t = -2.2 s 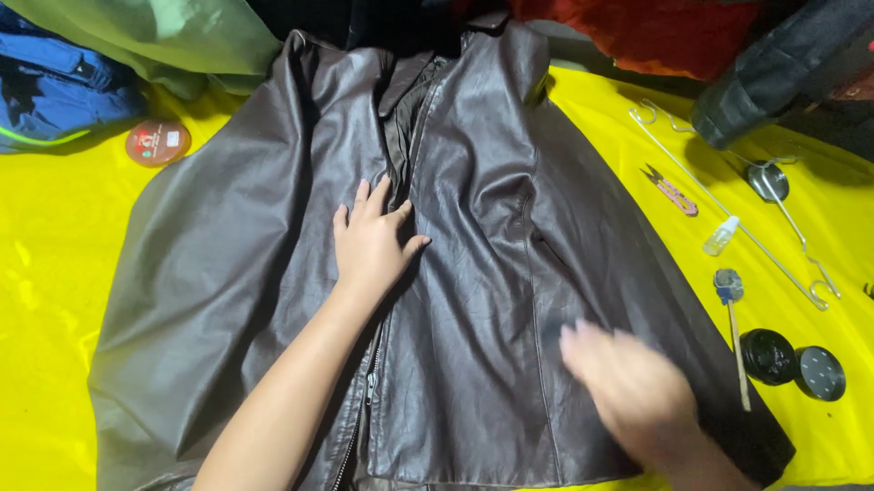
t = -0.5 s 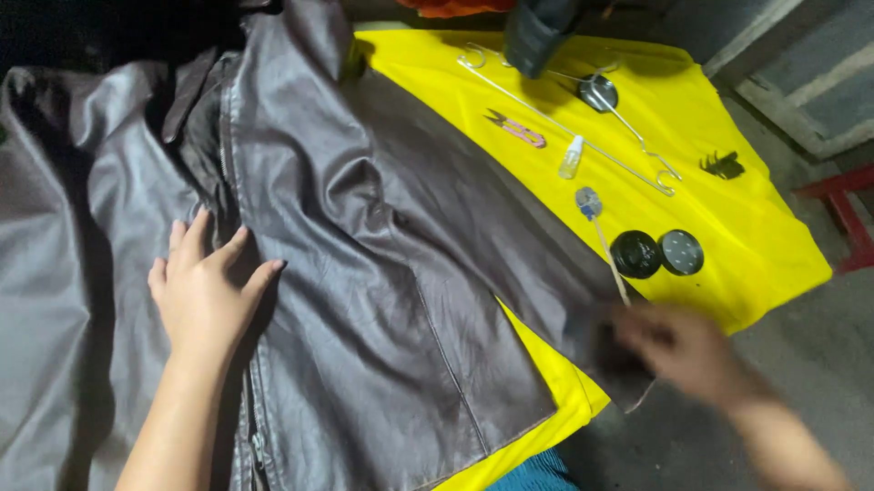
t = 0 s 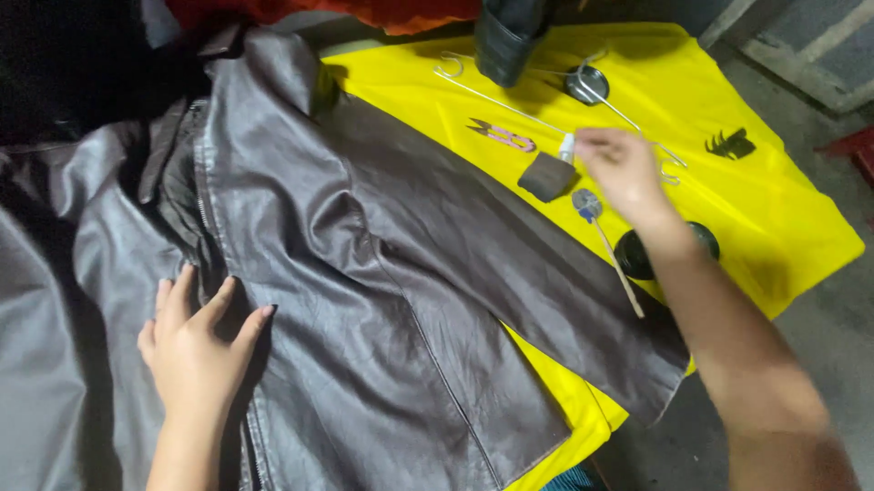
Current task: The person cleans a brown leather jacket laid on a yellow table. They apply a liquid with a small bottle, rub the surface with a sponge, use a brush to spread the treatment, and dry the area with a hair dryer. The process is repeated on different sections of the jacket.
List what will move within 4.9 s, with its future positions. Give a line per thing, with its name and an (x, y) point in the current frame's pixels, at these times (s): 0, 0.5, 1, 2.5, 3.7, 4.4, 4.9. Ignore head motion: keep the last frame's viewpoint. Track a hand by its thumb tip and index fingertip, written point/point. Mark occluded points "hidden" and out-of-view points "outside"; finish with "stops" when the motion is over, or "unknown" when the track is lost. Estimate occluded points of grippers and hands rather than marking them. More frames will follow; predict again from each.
wooden-handled brush with blue-grey head: (606, 248) (604, 248) (714, 255) (711, 245) (682, 233) (714, 222) (682, 238)
right hand: (577, 150)/(577, 140) (623, 305)/(638, 309) (758, 307)/(756, 293) (754, 234)/(762, 248) (708, 224)/(726, 246) (758, 210)/(758, 218) (713, 222)/(719, 240)

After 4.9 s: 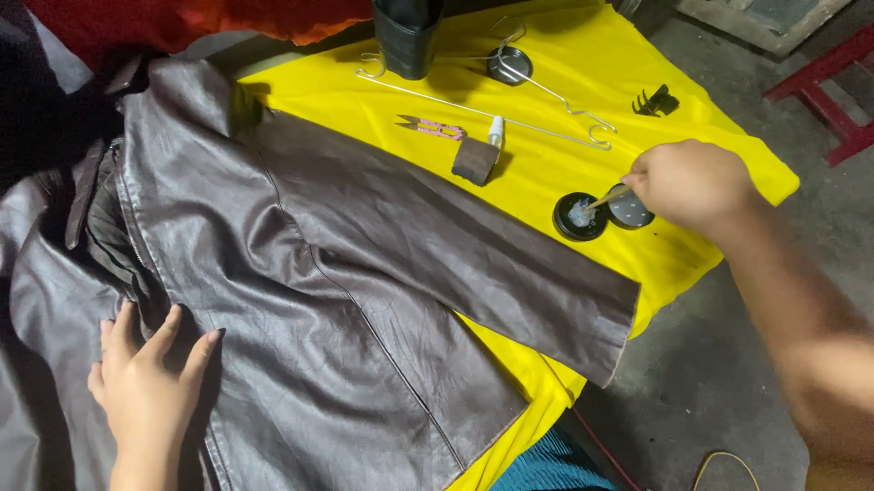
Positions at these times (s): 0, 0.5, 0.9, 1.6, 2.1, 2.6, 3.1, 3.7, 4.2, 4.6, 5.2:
wooden-handled brush with blue-grey head: (612, 195) (624, 198) (496, 270) (291, 412) (271, 430) (252, 417) outside outside (296, 399) (403, 480) (428, 449)
left hand: (215, 339)/(179, 314) (213, 341)/(176, 314) (214, 341)/(174, 316) (207, 346)/(172, 319) (209, 344)/(170, 318) (213, 341)/(172, 317) (212, 342)/(171, 316) (213, 341)/(171, 315) (211, 341)/(171, 317) (212, 341)/(172, 317) (279, 355)/(271, 318)
right hand: (631, 175)/(643, 191) (683, 172)/(680, 180) (528, 243)/(520, 256) (294, 412)/(284, 410) (294, 446)/(275, 439) (274, 436)/(252, 433) outside outside (319, 417)/(297, 407) (399, 482)/(404, 489) (448, 464)/(438, 466)

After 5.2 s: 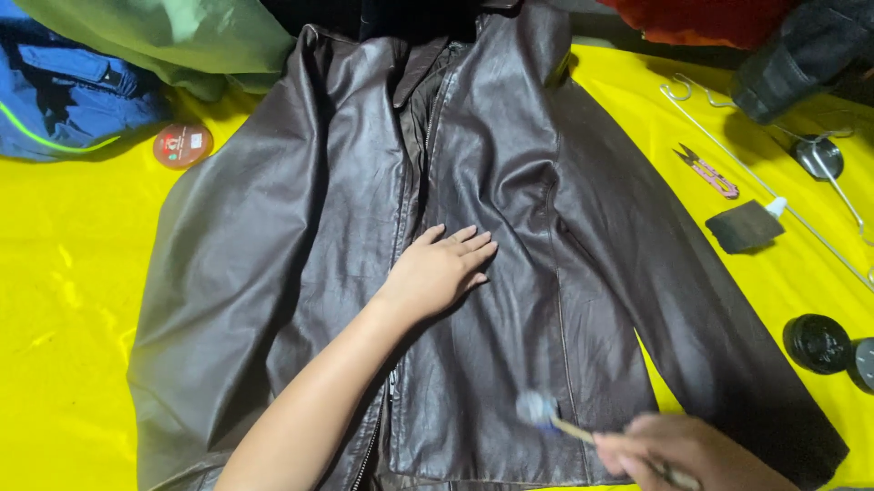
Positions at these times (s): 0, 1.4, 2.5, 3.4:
wooden-handled brush with blue-grey head: (601, 441) (636, 335) outside outside
right hand: (622, 466)/(600, 461) (653, 372)/(633, 338) outside outside

